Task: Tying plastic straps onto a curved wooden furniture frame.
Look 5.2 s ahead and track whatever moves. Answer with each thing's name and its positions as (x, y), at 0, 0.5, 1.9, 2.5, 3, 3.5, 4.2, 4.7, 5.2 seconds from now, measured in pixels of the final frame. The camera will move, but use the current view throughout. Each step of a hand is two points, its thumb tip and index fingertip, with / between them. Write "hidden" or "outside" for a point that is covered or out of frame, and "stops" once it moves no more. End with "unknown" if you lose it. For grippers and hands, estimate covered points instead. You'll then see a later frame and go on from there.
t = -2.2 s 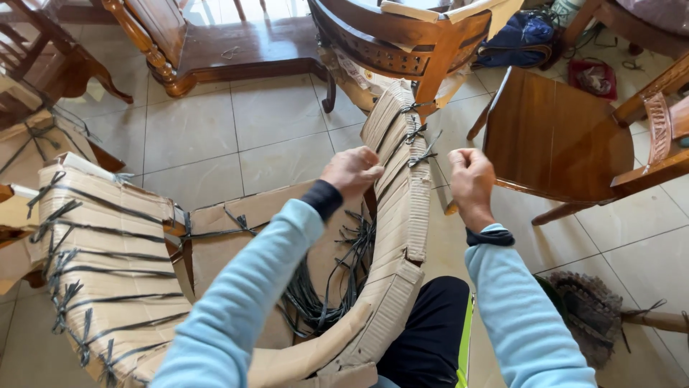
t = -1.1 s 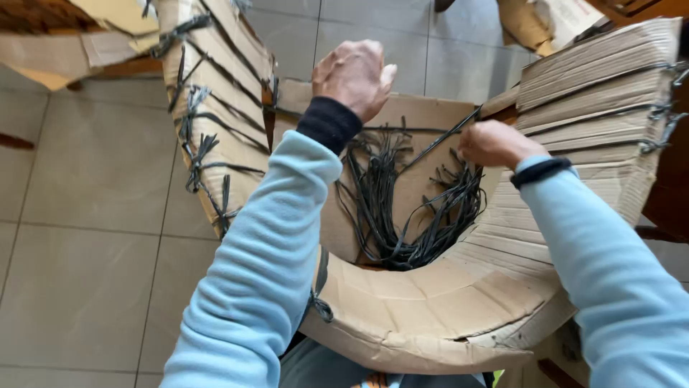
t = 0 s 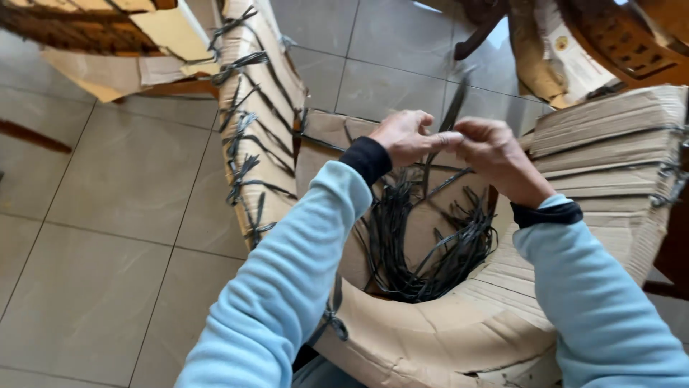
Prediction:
black plastic strap: (446, 124) (511, 132) (426, 128) (458, 119) (451, 111) (427, 165) (445, 185) (463, 183) (461, 183)
left hand: (460, 140)/(434, 134) (488, 172)/(481, 138) (399, 68)/(404, 82) (440, 117)/(426, 142) (429, 109)/(413, 135) (431, 123)/(429, 87) (474, 155)/(465, 151) (471, 138)/(463, 141) (480, 151)/(473, 147)
right hand: (441, 136)/(437, 142) (563, 89)/(550, 98) (501, 142)/(495, 152) (491, 125)/(489, 127) (544, 102)/(537, 118) (520, 112)/(509, 153) (486, 128)/(477, 162) (484, 134)/(475, 134) (490, 120)/(479, 160)

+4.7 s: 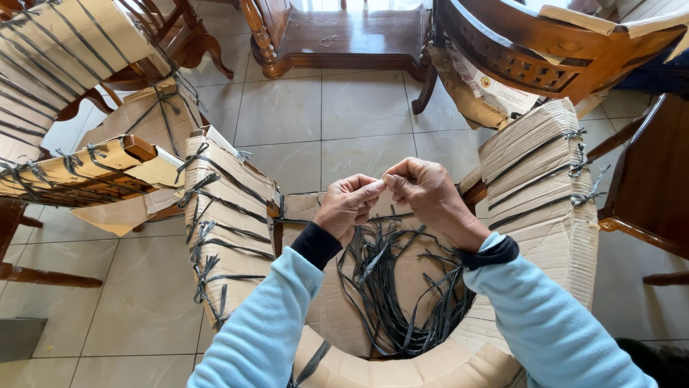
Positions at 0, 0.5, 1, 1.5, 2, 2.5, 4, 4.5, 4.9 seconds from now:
black plastic strap: (388, 221) (389, 221) (392, 215) (393, 216) (396, 190) (395, 188) (394, 239) (390, 271) (483, 327)
left hand: (383, 182)/(381, 185) (395, 191)/(391, 188) (389, 186)/(387, 188) (393, 188)/(391, 187) (392, 190)/(393, 187) (389, 192)/(393, 190) (388, 199)/(390, 200) (395, 223)/(395, 223) (439, 241)/(436, 239)
right hand: (387, 178)/(384, 179) (393, 164)/(400, 197) (387, 180)/(384, 180) (395, 162)/(407, 192) (400, 162)/(408, 196) (400, 163)/(411, 198) (488, 133)/(480, 172) (626, 260)/(611, 283) (512, 275)/(503, 287)

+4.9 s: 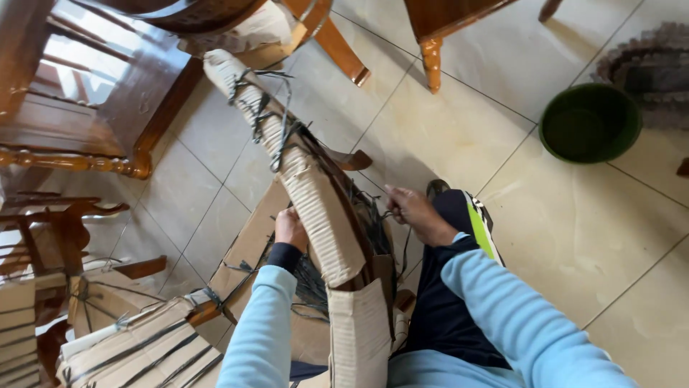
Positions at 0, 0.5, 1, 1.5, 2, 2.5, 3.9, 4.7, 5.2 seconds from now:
black plastic strap: (405, 246) (410, 209) (390, 164) (326, 157) (279, 175) (274, 146) (287, 164) (304, 154) (328, 138)
left hand: (319, 210)/(318, 208) (357, 209)/(356, 210) (316, 219)/(317, 228) (263, 153)/(288, 147) (267, 123)/(290, 123) (252, 131)/(257, 113) (297, 158)/(288, 157) (293, 163)/(294, 174) (304, 136)/(313, 142)
right hand: (386, 184)/(387, 204) (355, 195)/(351, 203) (439, 114)/(433, 119) (328, 137)/(333, 140) (293, 167)/(296, 171) (292, 147)/(287, 148) (294, 151)/(299, 160) (311, 140)/(313, 143) (359, 112)/(364, 128)

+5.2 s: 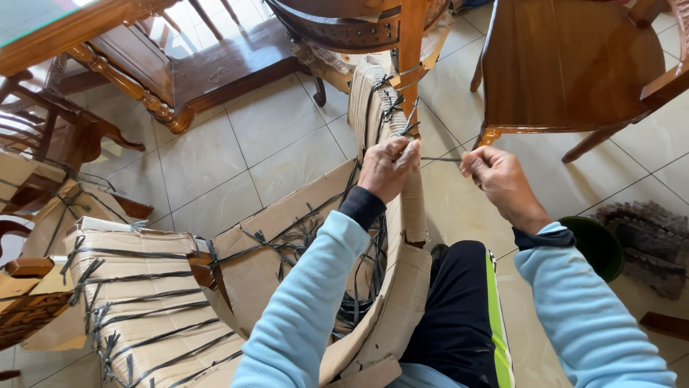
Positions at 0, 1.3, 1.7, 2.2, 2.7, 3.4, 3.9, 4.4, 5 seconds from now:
black plastic strap: (431, 160) (404, 139) (407, 141) (406, 143) (412, 153) (414, 154) (413, 157) (411, 159) (378, 192)
left hand: (417, 149)/(416, 158) (417, 143)/(410, 133) (415, 156)/(381, 116) (411, 157)/(377, 110) (411, 160)/(394, 108) (410, 157)/(409, 155) (409, 164)/(407, 160) (402, 176)/(397, 166) (312, 218)/(313, 208)
right hand: (465, 152)/(461, 165) (420, 146)/(419, 150) (419, 145)/(423, 143) (418, 147)/(414, 145) (417, 150)/(413, 149) (418, 148)/(416, 158) (417, 149)/(415, 156) (419, 140)/(424, 150) (331, 145)/(327, 143)

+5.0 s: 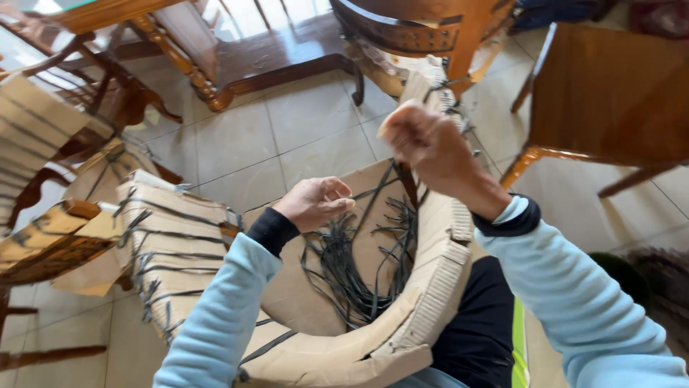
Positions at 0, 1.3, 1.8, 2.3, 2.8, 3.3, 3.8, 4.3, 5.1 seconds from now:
left hand: (347, 203)/(348, 195) (328, 246)/(322, 243) (330, 247)/(325, 246) stops
right hand: (390, 131)/(386, 129) (326, 240)/(325, 233) (326, 241)/(326, 236) (324, 243)/(323, 236) (322, 246)/(325, 238) stops

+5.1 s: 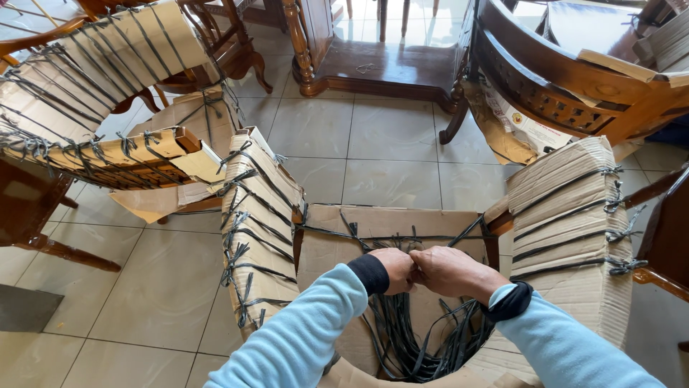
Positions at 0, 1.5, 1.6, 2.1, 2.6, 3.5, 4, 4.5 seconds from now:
left hand: (417, 285)/(407, 280) (414, 278)/(407, 277) (413, 277)/(406, 276) (412, 271)/(406, 270) (411, 217)/(404, 221) (382, 166)/(383, 173) (391, 170)/(370, 162) (400, 177)/(397, 192)
right hand: (411, 277)/(419, 274) (412, 273)/(419, 270) (411, 271)/(419, 269) (407, 268)/(416, 266) (433, 280)/(440, 278) (366, 253)/(365, 245) (352, 242)/(346, 229) (493, 147)/(484, 144)

